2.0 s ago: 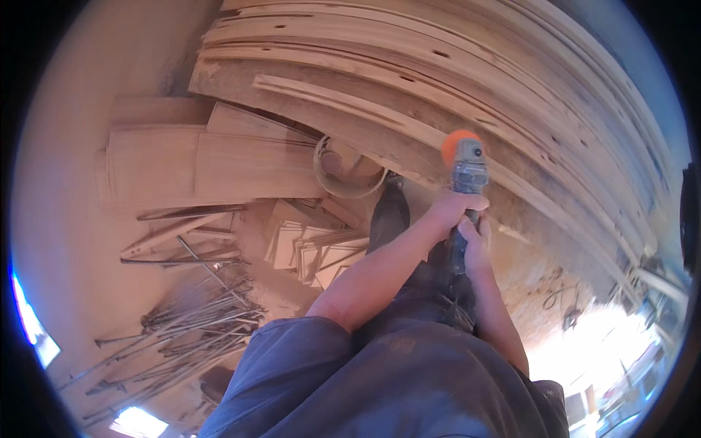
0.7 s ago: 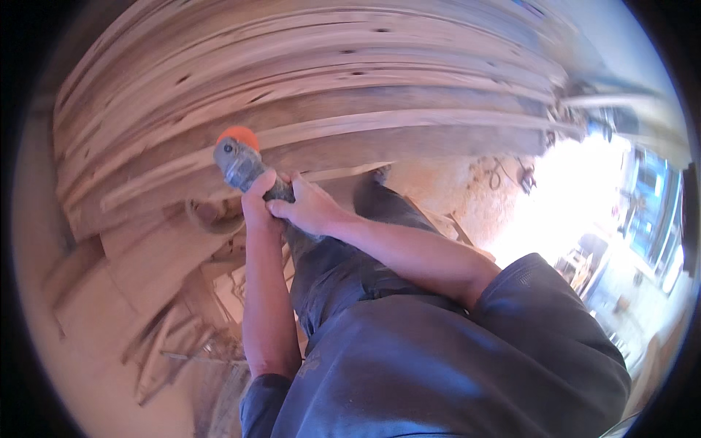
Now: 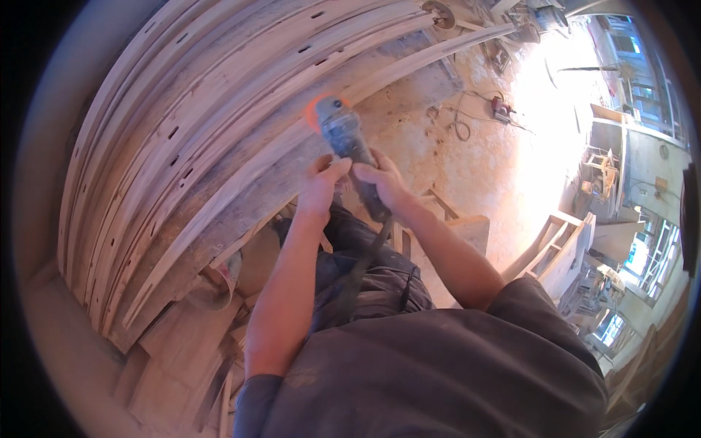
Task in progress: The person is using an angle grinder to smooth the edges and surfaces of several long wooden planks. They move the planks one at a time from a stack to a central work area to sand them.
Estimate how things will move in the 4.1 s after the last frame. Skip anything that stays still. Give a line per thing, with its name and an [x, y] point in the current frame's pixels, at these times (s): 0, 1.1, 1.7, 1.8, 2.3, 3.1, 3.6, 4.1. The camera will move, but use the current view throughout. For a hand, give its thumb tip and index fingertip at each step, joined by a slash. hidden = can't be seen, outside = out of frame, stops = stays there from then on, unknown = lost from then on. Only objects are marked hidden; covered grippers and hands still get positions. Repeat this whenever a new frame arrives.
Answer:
angle grinder with orange disc: [350, 145] [444, 187] [450, 185] [448, 187] [420, 210] [446, 222] [459, 208] [439, 251]
long slotted wooden plank: [252, 168] [237, 181] [234, 172] [238, 167] [270, 144] [268, 154] [277, 169] [239, 156]
left hand: [336, 164]/[332, 161] [230, 208]/[216, 186] [220, 194]/[210, 180] [220, 192]/[210, 181] [228, 193]/[219, 177] [217, 218]/[210, 192] [229, 244]/[223, 223] [167, 260]/[155, 226]
right hand: [355, 168]/[356, 153] [432, 213]/[432, 209] [442, 211]/[439, 208] [440, 213]/[435, 211] [405, 238]/[408, 230] [430, 242]/[429, 237] [445, 222]/[440, 219] [429, 255]/[422, 251]

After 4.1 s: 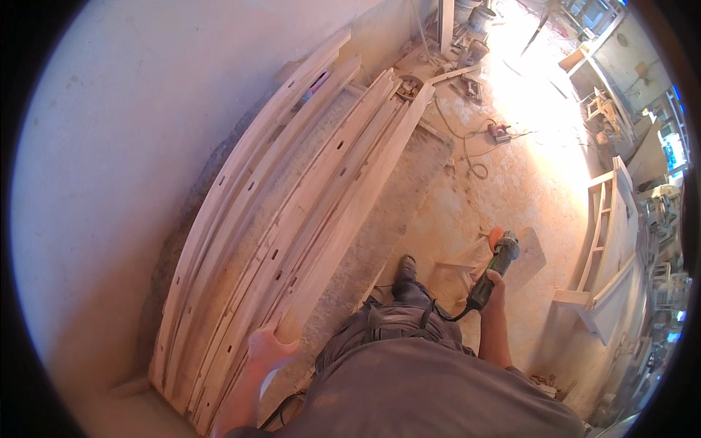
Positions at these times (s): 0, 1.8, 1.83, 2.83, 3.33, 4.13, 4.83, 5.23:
angle grinder with orange disc: [495, 266] [486, 268] [484, 267] [506, 246] [473, 231] [303, 383] [261, 426] [258, 430]
long slotted wooden plank: [326, 261] [228, 229] [225, 224] stops
long slotted wooden plank: [307, 254] [307, 254] [307, 254] [343, 289] [348, 279] [291, 361] stops
left hand: [296, 340]/[279, 320] [218, 278]/[197, 263] [226, 281]/[206, 266] [363, 279]/[351, 254] [353, 289]/[342, 268] [313, 382]/[313, 377] [258, 421]/[264, 419] [257, 426]/[261, 424]
right hand: [489, 272]/[484, 273] [483, 275]/[472, 282] [482, 274]/[471, 281] [502, 252]/[496, 258] [478, 247]/[475, 250] [332, 398]/[327, 391] [278, 432]/[277, 428] outside/[273, 435]

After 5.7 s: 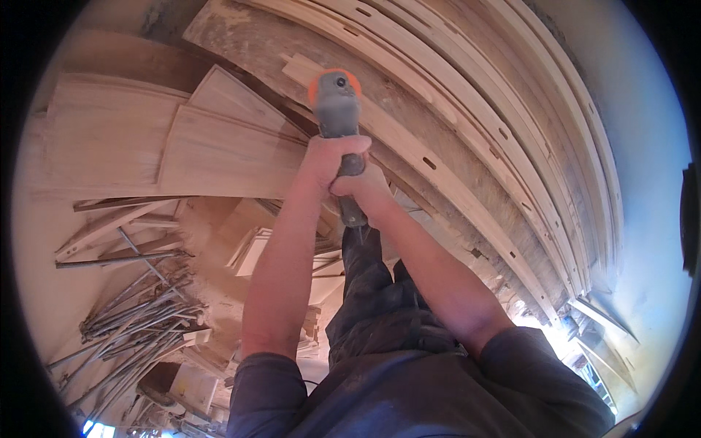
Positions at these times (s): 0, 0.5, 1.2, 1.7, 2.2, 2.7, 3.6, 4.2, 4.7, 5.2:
angle grinder with orange disc: [342, 134] [423, 204] [465, 257] [489, 278] [505, 292] [392, 176] [418, 204] [417, 192] [343, 125] [344, 136]
left hand: [364, 141]/[361, 147] [439, 222]/[433, 223] [474, 279]/[471, 271] [492, 299]/[487, 290] [498, 311]/[492, 303] [414, 203]/[410, 201] [434, 228]/[427, 220] [436, 214]/[425, 203] [361, 132]/[359, 138] [366, 146]/[365, 152]
right hand: [333, 188]/[338, 171] [409, 257]/[408, 232] [450, 300]/[451, 278] [468, 312]/[466, 301] [482, 321]/[479, 315] [392, 238]/[390, 214] [408, 262]/[405, 244] [406, 251]/[400, 235] [334, 178]/[336, 161] [338, 192]/[342, 167]

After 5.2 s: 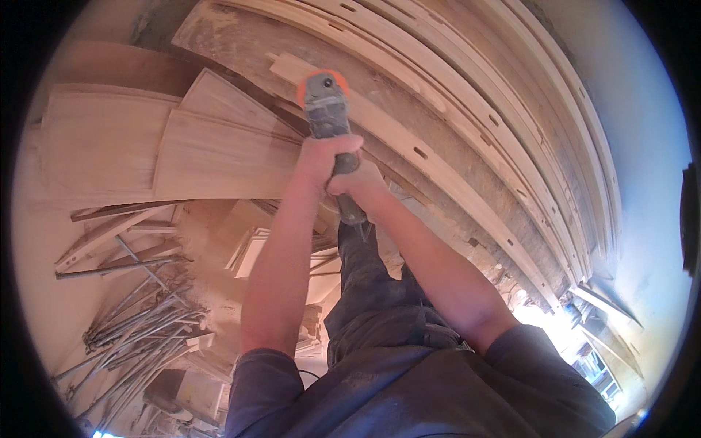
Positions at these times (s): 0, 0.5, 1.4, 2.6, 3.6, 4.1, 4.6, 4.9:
angle grinder with orange disc: [333, 131] [444, 226] [489, 261] [511, 286] [541, 314] [534, 306] [534, 306] [542, 315]
left hand: [355, 140]/[354, 146] [457, 243]/[452, 243] [494, 272]/[491, 271] [514, 296]/[512, 294] [537, 325]/[537, 322] [535, 319]/[533, 314] [535, 314]/[533, 311] [542, 328]/[540, 325]
right hand: [329, 187]/[333, 162] [433, 271]/[430, 247] [481, 298]/[479, 276] [503, 315]/[501, 298] [526, 336]/[523, 330] [523, 331]/[521, 320] [526, 330]/[524, 313] [531, 338]/[529, 331]

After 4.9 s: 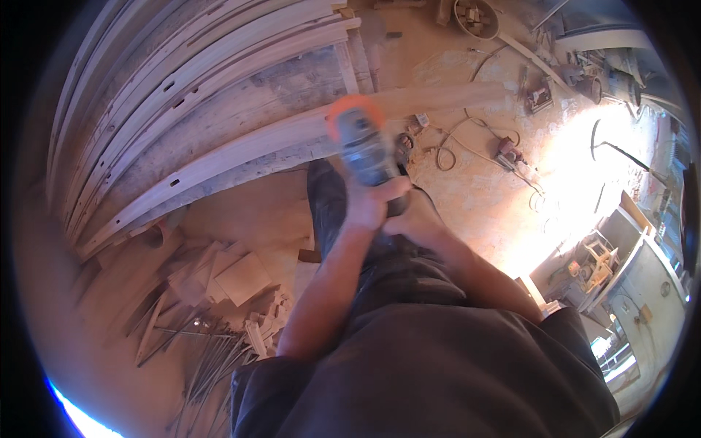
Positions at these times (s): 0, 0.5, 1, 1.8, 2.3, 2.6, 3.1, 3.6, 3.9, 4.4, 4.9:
angle grinder with orange disc: [370, 159] [464, 135] [503, 141] [445, 137] [256, 184] [379, 158] [330, 175] [446, 143] [286, 160] [144, 223] [248, 184]
left hand: [400, 184]/[395, 179] [485, 160]/[477, 151] [507, 165]/[501, 152] [470, 163]/[461, 154] [284, 188]/[290, 183] [403, 184]/[399, 179] [364, 183]/[367, 181] [464, 163]/[449, 161] [309, 174]/[307, 169] [147, 219]/[154, 218] [267, 193]/[269, 189]
right hand: [382, 227]/[383, 209] [454, 198]/[450, 184] [487, 195]/[480, 182] [441, 206]/[436, 193] [287, 232]/[290, 200] [387, 230]/[383, 213] [362, 228]/[361, 205] [442, 197]/[433, 189] [310, 218]/[309, 208] [162, 249]/[161, 231] [267, 235]/[270, 214]

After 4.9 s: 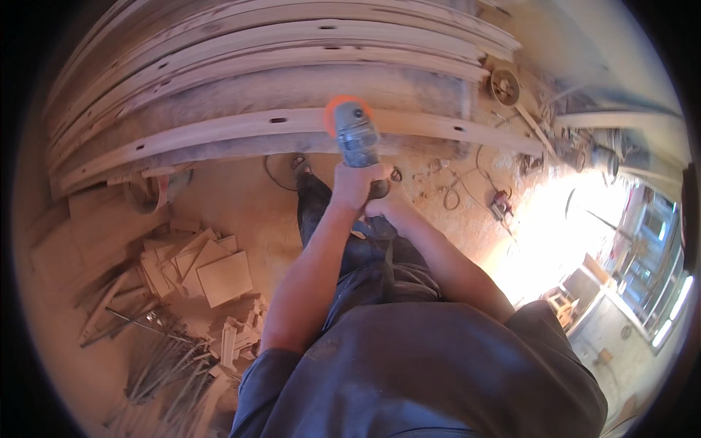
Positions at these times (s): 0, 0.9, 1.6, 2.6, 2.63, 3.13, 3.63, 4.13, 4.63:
angle grinder with orange disc: [360, 153] [544, 203] [525, 181] [528, 190] [528, 191] [523, 199] [529, 207] [523, 181] [524, 185]
long slotted wooden plank: [279, 122] [258, 115] [228, 132] [236, 145] [237, 146] [237, 143] [235, 118] [243, 107] [245, 107]
left hand: [385, 167]/[382, 165] [430, 135]/[439, 111] [391, 130]/[399, 108] [389, 143]/[404, 120] [388, 144]/[403, 121] [389, 142]/[404, 120] [402, 125]/[411, 100] [409, 117]/[414, 92] [408, 121]/[414, 92]
right hand: [365, 208]/[364, 190] [536, 214]/[534, 203] [519, 201]/[515, 185] [525, 207]/[518, 192] [525, 208]/[518, 193] [520, 215]/[514, 201] [524, 224]/[519, 209] [518, 194]/[513, 183] [519, 199]/[515, 185]

